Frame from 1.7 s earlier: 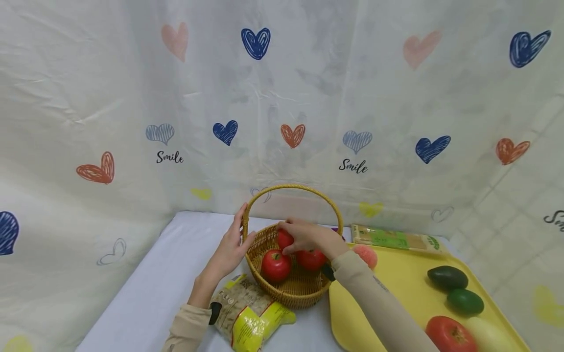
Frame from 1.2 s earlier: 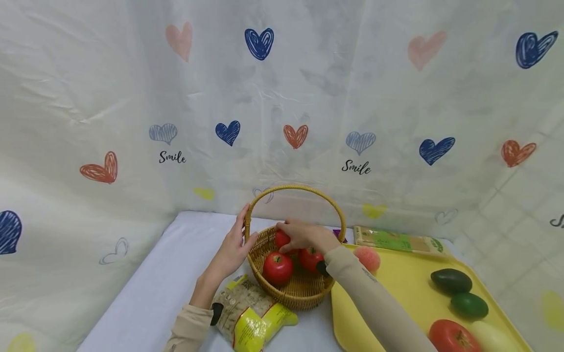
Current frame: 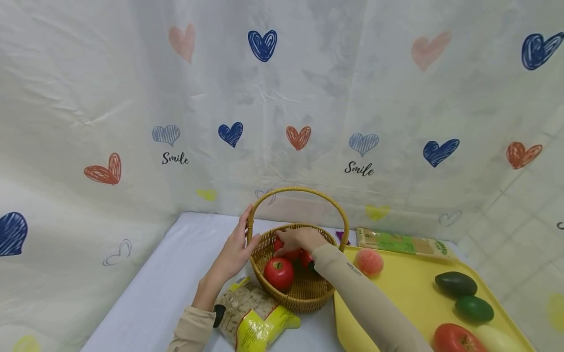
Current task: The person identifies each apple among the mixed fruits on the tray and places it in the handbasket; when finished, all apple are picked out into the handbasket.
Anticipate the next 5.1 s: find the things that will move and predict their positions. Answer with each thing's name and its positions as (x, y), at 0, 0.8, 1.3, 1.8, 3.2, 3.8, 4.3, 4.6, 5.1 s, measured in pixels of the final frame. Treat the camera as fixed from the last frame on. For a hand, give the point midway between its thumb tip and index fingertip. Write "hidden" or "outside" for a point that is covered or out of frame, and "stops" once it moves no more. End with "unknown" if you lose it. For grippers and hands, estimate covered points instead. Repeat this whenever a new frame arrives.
right hand: (282, 245) (290, 247) (314, 261) (331, 277) (426, 321) (439, 333) (439, 336) stops

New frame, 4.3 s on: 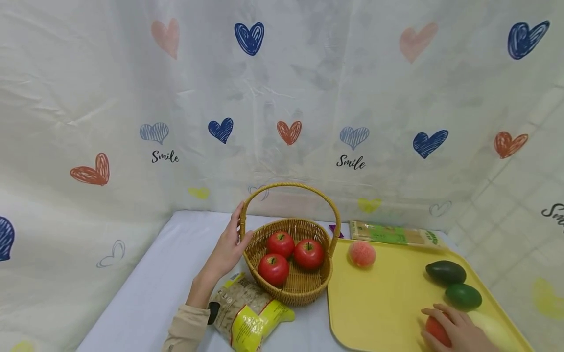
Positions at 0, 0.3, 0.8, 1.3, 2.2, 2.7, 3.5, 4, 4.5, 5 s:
red apple: (445, 331) (443, 331) (441, 331) (441, 330) (418, 324) (397, 292) (330, 263) (313, 260) (304, 267) (298, 268)
right hand: (428, 324) (426, 327) (428, 326) (427, 327) (406, 320) (387, 292) (323, 265) (307, 262) (298, 272) (294, 275)

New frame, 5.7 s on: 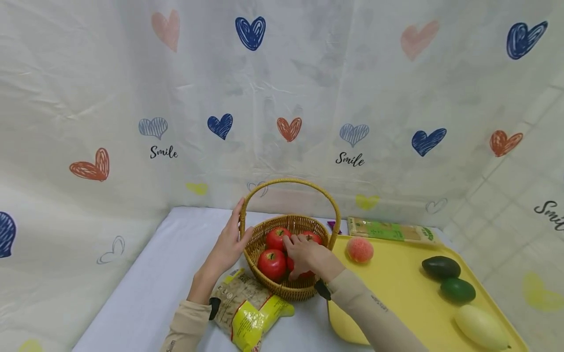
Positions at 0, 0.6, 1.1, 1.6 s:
right hand: (294, 261) (294, 267) (299, 270) (308, 268)

